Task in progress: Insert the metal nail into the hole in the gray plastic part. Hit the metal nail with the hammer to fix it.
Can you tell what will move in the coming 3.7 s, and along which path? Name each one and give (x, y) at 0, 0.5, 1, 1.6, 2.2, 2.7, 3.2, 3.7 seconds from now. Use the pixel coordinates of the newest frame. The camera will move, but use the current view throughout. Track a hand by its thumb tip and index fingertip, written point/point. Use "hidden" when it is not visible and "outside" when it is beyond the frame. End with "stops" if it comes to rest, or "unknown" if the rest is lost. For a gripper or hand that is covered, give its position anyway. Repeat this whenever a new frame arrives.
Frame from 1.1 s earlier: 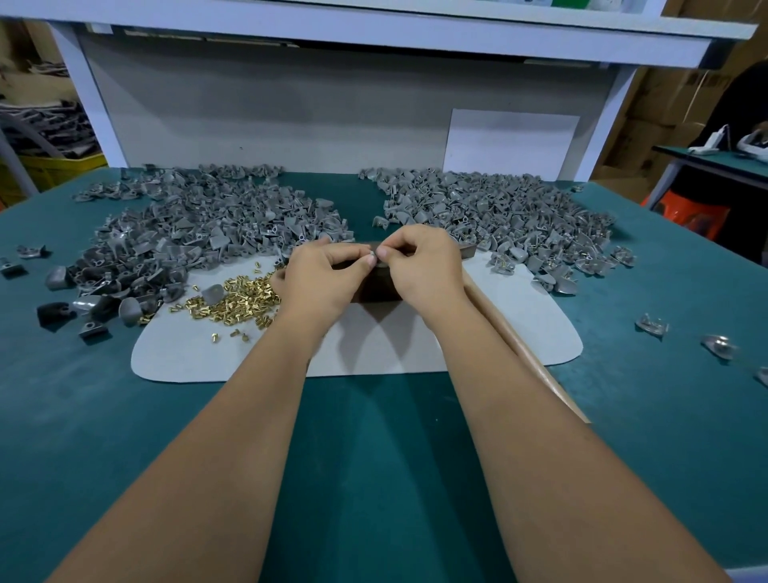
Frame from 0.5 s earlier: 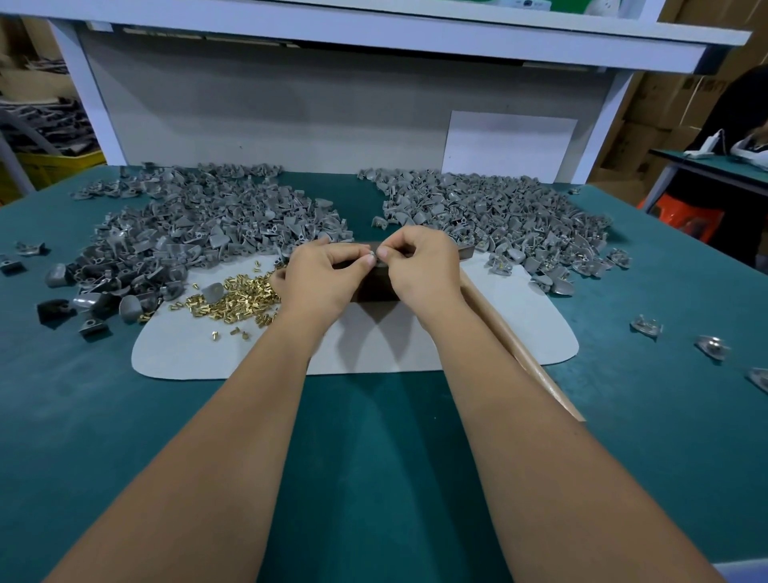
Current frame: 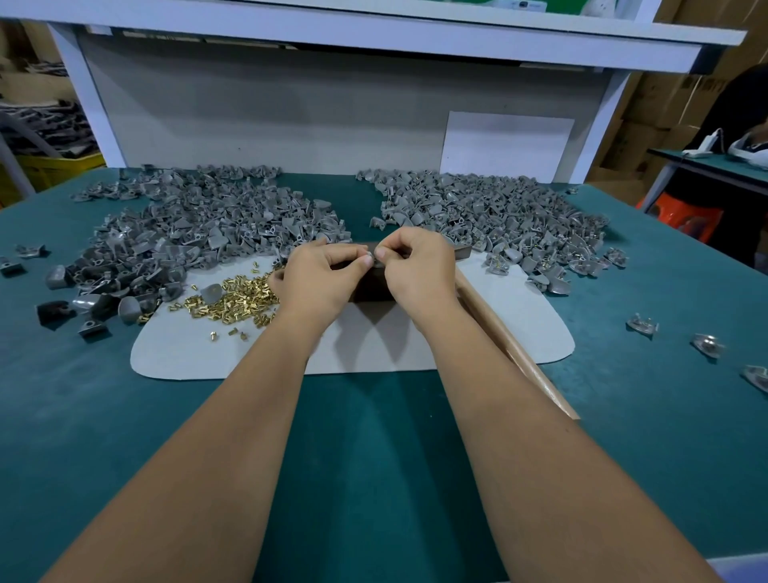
wooden-handled hammer: (487, 316) (487, 316) (473, 289) (476, 254) (479, 269) (477, 268) (468, 271) (470, 275)
left hand: (365, 250)/(371, 244) (366, 251)/(373, 246) (365, 253)/(369, 254) (368, 252)/(368, 251) (367, 252)/(361, 252) (370, 253)/(365, 254) (374, 251)/(370, 259) (365, 251)/(372, 256)
right hand: (381, 251)/(376, 255) (448, 221)/(429, 220) (471, 293)/(475, 286) (461, 254)/(446, 208) (453, 258)/(426, 215) (453, 257)/(425, 213) (446, 261)/(416, 217) (471, 291)/(465, 288)

